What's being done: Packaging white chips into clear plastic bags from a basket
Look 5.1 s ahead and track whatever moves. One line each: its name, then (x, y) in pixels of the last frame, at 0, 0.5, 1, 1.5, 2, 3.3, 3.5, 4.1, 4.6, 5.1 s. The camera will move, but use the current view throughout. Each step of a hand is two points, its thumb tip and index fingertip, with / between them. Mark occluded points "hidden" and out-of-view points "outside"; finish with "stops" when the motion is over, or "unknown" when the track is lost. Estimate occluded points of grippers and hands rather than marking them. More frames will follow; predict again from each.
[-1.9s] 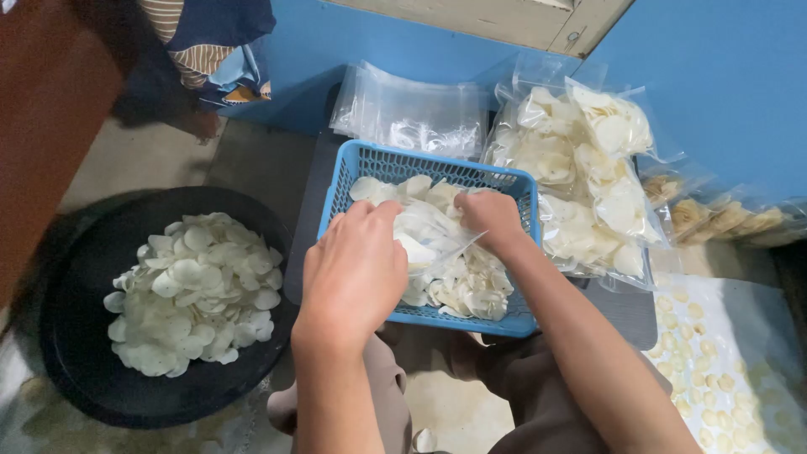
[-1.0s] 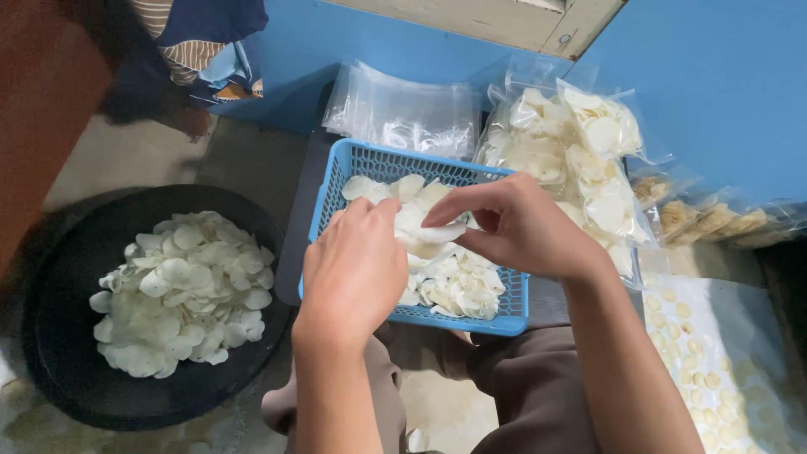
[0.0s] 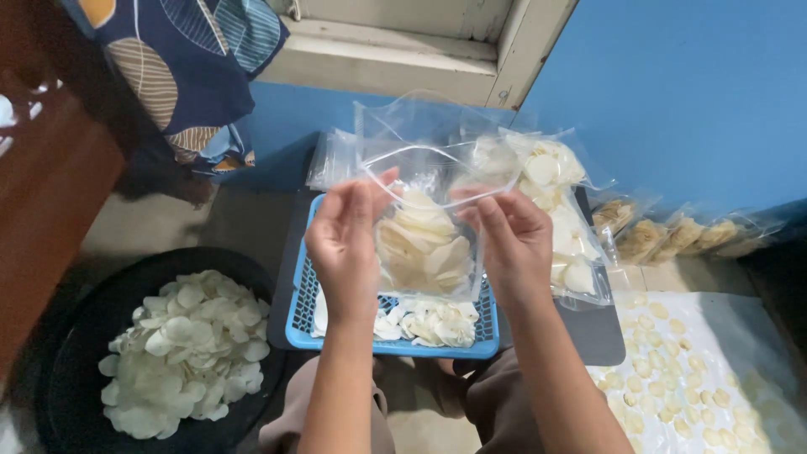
clear zip bag of chips: (425, 221) (452, 223) (443, 212) (392, 227) (379, 248) (385, 230) (375, 248) (392, 285) (384, 281) (386, 279)
left hand: (362, 186)/(381, 181) (398, 191)/(414, 189) (395, 192)/(410, 196) (347, 199)/(353, 198) (383, 212)/(392, 214) (340, 194)/(349, 190) (321, 193)/(313, 160) (345, 250)/(368, 266) (349, 268)/(367, 262) (360, 267)/(378, 249)
right hand: (484, 197)/(477, 202) (488, 203)/(486, 211) (497, 191)/(496, 198) (455, 227)/(461, 232) (425, 257)/(424, 259) (426, 265)/(426, 254) (421, 291)/(422, 286) (451, 248)/(452, 241) (440, 242)/(443, 246) (427, 207)/(432, 192)

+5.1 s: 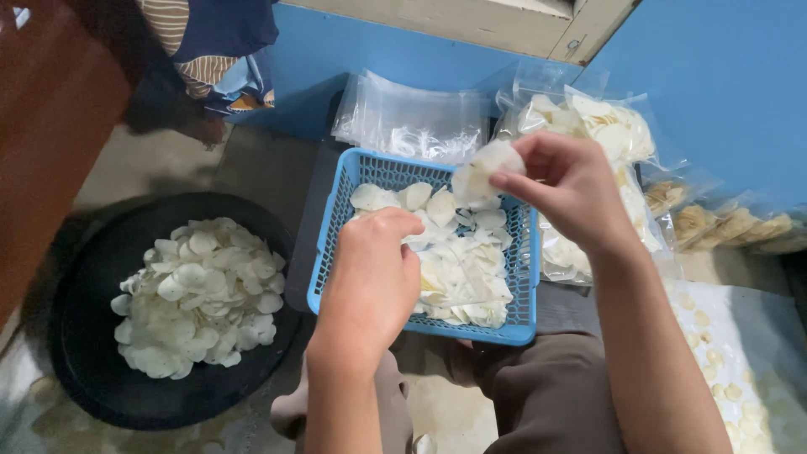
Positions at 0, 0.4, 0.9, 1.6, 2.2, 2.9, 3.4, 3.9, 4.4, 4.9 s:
clear zip bag of chips: (435, 265) (434, 262) (399, 244) (389, 226) (399, 227) (422, 236) (415, 192) (417, 199) (423, 199) (427, 201)
left hand: (407, 248)/(427, 228) (399, 245)/(420, 219) (347, 226)/(373, 205) (322, 224)/(357, 196) (318, 213)/(351, 183) (371, 233)/(399, 209) (369, 213)/(383, 176) (379, 217)/(396, 180) (383, 217)/(398, 176) (386, 219)/(404, 179)
right hand: (488, 183)/(496, 166) (447, 253)/(449, 231) (461, 211)/(462, 178) (403, 278)/(399, 206) (429, 231)/(423, 225) (485, 246)/(485, 230) (493, 254)/(501, 258) (429, 263)/(425, 242) (420, 268)/(416, 239) (408, 257)/(411, 250)

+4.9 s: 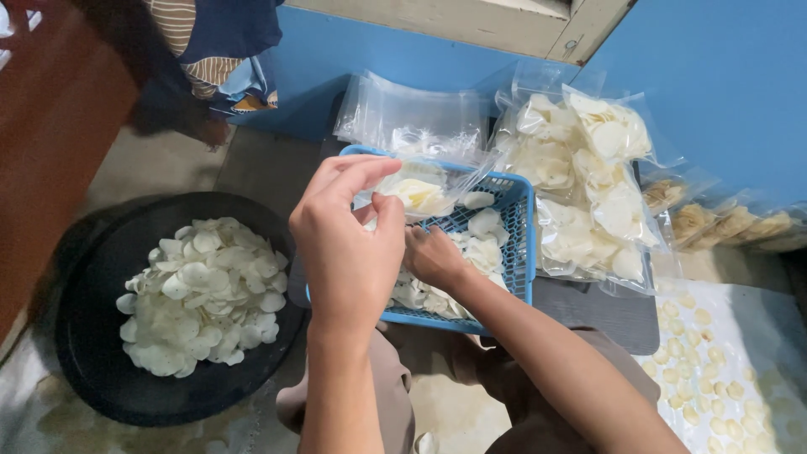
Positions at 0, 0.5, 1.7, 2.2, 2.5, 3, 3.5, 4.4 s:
clear zip bag of chips: (422, 189) (426, 197) (445, 228) (442, 229) (444, 224) (444, 229) (443, 233) (440, 238)
left hand: (383, 207)/(401, 168) (394, 208)/(409, 172) (407, 223)/(425, 202) (405, 224)/(421, 204) (407, 225)/(423, 205) (409, 226)/(424, 203) (407, 227)/(424, 205) (422, 232)/(434, 205)
right hand: (407, 252)/(410, 245) (482, 221)/(479, 211) (489, 170)/(486, 170) (499, 219)/(496, 215) (486, 218)/(487, 217) (470, 245)/(474, 234) (484, 258)/(482, 247) (453, 226)/(463, 222)

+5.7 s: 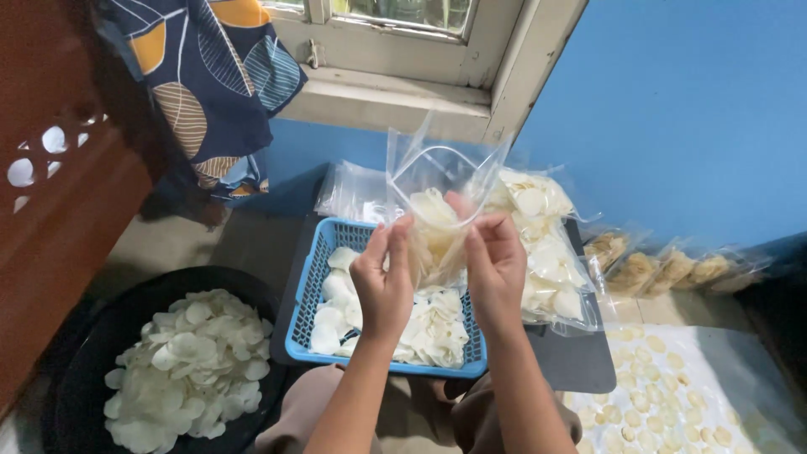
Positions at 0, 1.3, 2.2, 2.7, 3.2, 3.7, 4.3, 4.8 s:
clear zip bag of chips: (438, 214) (438, 222) (437, 234) (404, 259) (398, 264) (335, 223) (304, 201) (341, 205)
left hand: (402, 229)/(416, 220) (448, 264)/(419, 238) (383, 227)/(414, 227) (385, 235)/(396, 243) (369, 236)/(378, 231) (313, 215)/(302, 204) (290, 219)/(273, 205) (332, 223)/(321, 207)
right hand: (471, 233)/(474, 232) (487, 236)/(485, 228) (480, 243)/(477, 228) (438, 268)/(443, 260) (447, 282)/(444, 273) (402, 296)/(399, 269) (390, 289)/(397, 296) (418, 304)/(416, 305)

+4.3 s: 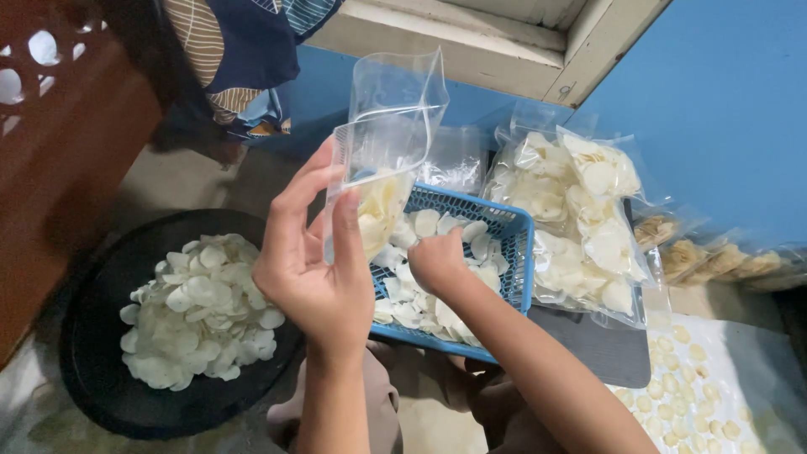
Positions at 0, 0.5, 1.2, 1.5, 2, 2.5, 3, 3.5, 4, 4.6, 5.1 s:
clear zip bag of chips: (381, 170) (427, 180) (443, 240) (438, 245) (425, 261) (436, 262) (436, 257) (431, 264) (428, 250) (423, 247) (442, 259)
small stack of white chips: hidden hidden (519, 225) (482, 245) hidden hidden hidden hidden hidden hidden hidden
left hand: (358, 193)/(339, 173) (410, 202)/(402, 181) (402, 238)/(421, 224) (403, 257)/(421, 237) (400, 260)/(426, 244) (416, 258)/(440, 250) (412, 272)/(430, 252) (405, 272)/(420, 256) (390, 268)/(396, 254) (390, 256)/(400, 239) (421, 260)/(429, 250)
right hand: (424, 260)/(431, 268) (452, 278)/(450, 279) (529, 224)/(528, 223) (487, 230)/(482, 232) (445, 262)/(436, 267) (445, 273)/(438, 269) (441, 280)/(442, 287) (434, 280)/(431, 289) (478, 210)/(461, 203) (479, 226)/(477, 220) (467, 243)/(467, 247)

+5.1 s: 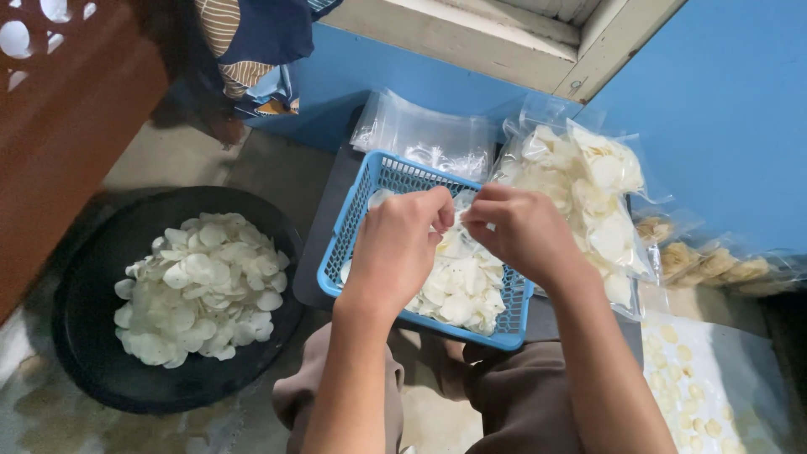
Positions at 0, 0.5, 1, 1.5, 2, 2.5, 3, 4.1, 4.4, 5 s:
left hand: (432, 239)/(441, 228) (434, 244)/(448, 237) (422, 246)/(436, 238) (441, 244)/(436, 242) (427, 240)/(425, 228) (430, 235)/(432, 215) (438, 243)/(435, 211) (435, 241)/(446, 208) (444, 251)/(454, 219) (448, 254)/(453, 222)
right hand: (475, 226)/(476, 229) (456, 233)/(461, 238) (469, 229)/(467, 246) (475, 225)/(471, 216) (494, 223)/(485, 213) (493, 217)/(484, 212) (493, 218)/(486, 210) (507, 214)/(512, 196) (468, 222)/(466, 233) (460, 231)/(461, 236)

